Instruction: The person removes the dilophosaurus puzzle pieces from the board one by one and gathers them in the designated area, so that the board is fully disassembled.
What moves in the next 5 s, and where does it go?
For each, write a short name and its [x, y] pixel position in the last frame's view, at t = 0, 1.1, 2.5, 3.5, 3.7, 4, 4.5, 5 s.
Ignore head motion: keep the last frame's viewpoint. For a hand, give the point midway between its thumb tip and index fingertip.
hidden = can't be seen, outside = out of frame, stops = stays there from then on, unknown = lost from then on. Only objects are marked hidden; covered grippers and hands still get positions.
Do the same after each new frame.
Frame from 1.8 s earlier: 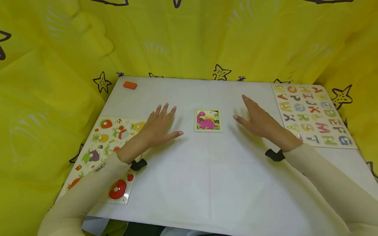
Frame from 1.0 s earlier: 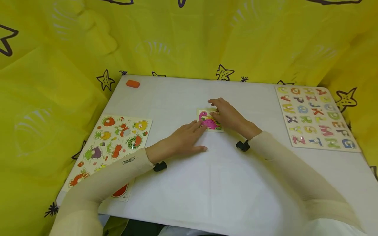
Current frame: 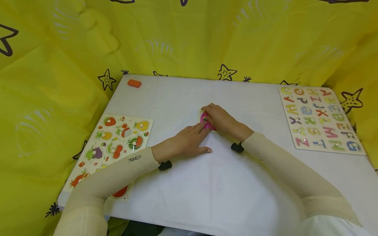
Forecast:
pink dinosaur head puzzle piece: [204, 114] [204, 114] [204, 112] [221, 105] [232, 108] [239, 112] stops
right hand: [206, 114] [205, 113] [205, 113] [227, 101] [237, 103] [245, 107] stops

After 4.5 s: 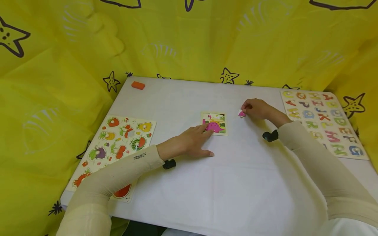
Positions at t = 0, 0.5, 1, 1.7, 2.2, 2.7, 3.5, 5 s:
right hand: [246, 110] [246, 110] [242, 108] [220, 113] [217, 116] [217, 118] [217, 116] [222, 110]

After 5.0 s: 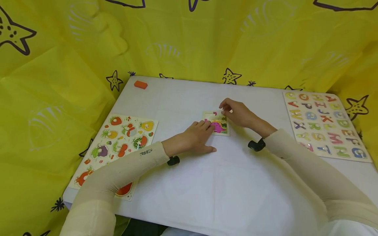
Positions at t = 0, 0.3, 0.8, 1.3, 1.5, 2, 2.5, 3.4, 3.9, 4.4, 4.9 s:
white puzzle piece with pink mark: [218, 113] [234, 108] [259, 114] stops
green foliage corner puzzle piece: hidden [223, 117] [223, 117] [223, 117] [223, 117] [223, 117] [223, 117] [223, 117] [223, 117] [224, 116] [234, 110]
right hand: [224, 111] [242, 107] [266, 111] [265, 113] [263, 114] [255, 109] [228, 116] [225, 117] [226, 118] [226, 116] [239, 109]

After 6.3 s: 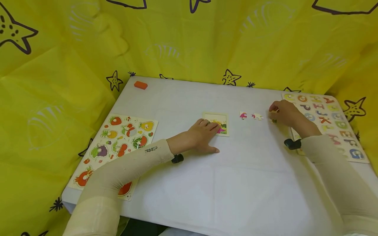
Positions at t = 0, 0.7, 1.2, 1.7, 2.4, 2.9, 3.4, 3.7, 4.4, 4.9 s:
pink dinosaur neck puzzle piece: hidden [208, 122] [208, 122] [208, 122] [208, 122] [216, 114] [244, 118] [243, 123] [242, 125] hidden
left hand: [223, 139] [217, 141] stops
right hand: [273, 113] [217, 119] [214, 123] [213, 123] [214, 121] [224, 113] [249, 117] [249, 122] [247, 122] [234, 116]

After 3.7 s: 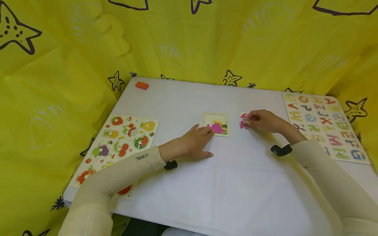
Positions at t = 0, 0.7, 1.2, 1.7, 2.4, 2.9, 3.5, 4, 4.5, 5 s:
pink and orange puzzle piece: [216, 125] [216, 125] [216, 125] [216, 125] [216, 123] [217, 122] [225, 119] [258, 124] [259, 128] [258, 128]
right hand: [250, 123] [247, 123] [234, 116] [219, 121] [218, 122] [218, 122] [232, 114] [263, 119] [263, 123] [259, 122]

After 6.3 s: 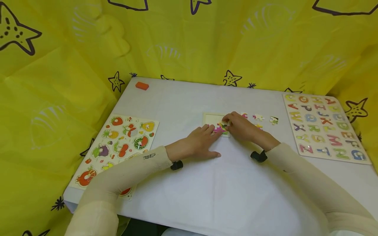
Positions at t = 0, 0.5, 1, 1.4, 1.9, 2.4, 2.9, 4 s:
green and orange puzzle piece: [223, 125] [223, 124] [225, 121] [256, 119] [274, 132] [273, 132] hidden [272, 132]
left hand: [224, 143] [224, 144] [224, 144] [224, 144] [224, 144] [223, 144] [222, 144] [215, 145]
right hand: [228, 124] [228, 124] [232, 119] [263, 118] [281, 129] [280, 129] [239, 126] [213, 128]

